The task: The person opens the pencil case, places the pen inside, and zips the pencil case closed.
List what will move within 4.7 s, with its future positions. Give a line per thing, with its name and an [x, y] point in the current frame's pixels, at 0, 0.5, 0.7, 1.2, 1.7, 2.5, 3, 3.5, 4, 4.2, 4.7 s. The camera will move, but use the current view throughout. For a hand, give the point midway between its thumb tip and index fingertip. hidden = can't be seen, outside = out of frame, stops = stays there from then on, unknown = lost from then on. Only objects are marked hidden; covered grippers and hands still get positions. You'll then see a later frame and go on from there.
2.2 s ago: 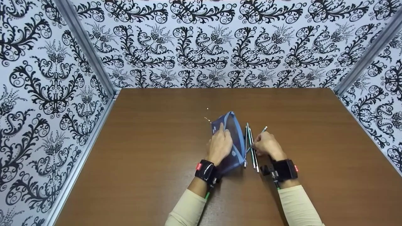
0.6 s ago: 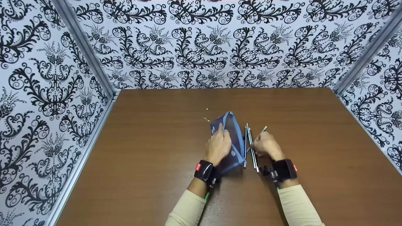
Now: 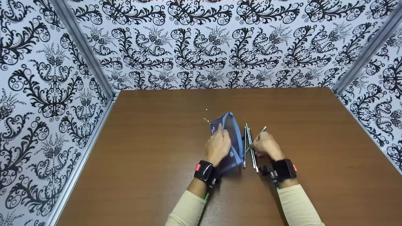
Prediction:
black sharpened pencil: [253, 149] [253, 149] [253, 149] [254, 146] [255, 141] [257, 135] [259, 132] [261, 130] [262, 128] stops
right hand: [254, 149] [257, 148] [255, 148] [256, 144] [256, 139] [260, 133] [261, 131] [263, 129] [264, 127] stops

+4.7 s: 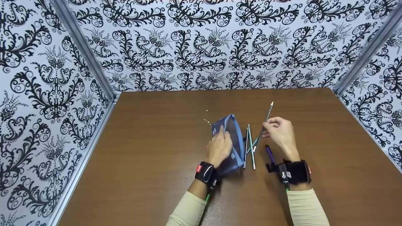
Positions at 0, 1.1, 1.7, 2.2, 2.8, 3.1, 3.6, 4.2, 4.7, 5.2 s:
black sharpened pencil: [263, 126] [263, 125] [263, 124] [262, 124] [260, 124] [259, 124] [255, 124] [253, 125] [249, 128] [245, 130]
right hand: [265, 126] [264, 124] [265, 124] [265, 123] [262, 124] [260, 124] [258, 124] [255, 125] [250, 128] [246, 132]

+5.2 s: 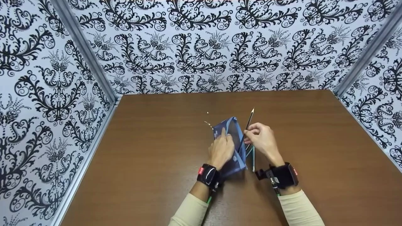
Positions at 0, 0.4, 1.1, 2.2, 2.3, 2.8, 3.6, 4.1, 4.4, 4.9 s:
black sharpened pencil: [246, 132] [243, 133] [240, 136] [237, 140] [236, 140] hidden hidden hidden hidden hidden
right hand: [246, 133] [244, 135] [242, 137] [239, 139] [238, 139] [238, 139] [247, 138] [253, 141] [256, 139] [258, 143]

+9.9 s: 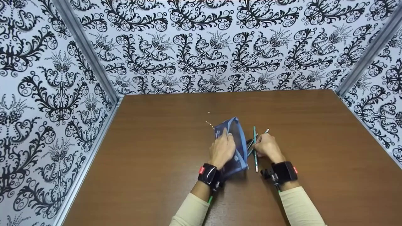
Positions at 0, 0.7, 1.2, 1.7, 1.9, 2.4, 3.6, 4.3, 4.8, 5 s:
teal pencil: [256, 149] [256, 149] [256, 148] [256, 147] [256, 146] [256, 143] [256, 139] stops
right hand: [256, 149] [257, 149] [256, 147] [256, 146] [256, 145] [257, 141] [258, 137] stops

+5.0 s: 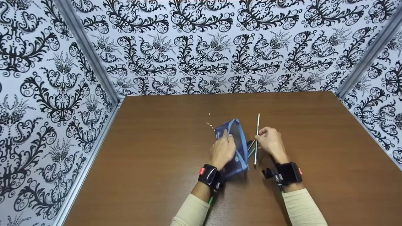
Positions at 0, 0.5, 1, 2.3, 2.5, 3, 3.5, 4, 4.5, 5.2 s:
teal pencil: [257, 139] [257, 139] [257, 138] [259, 135] [260, 134] [261, 132] [262, 130] stops
right hand: [259, 137] [259, 137] [260, 136] [261, 134] [262, 133] [264, 131] stops

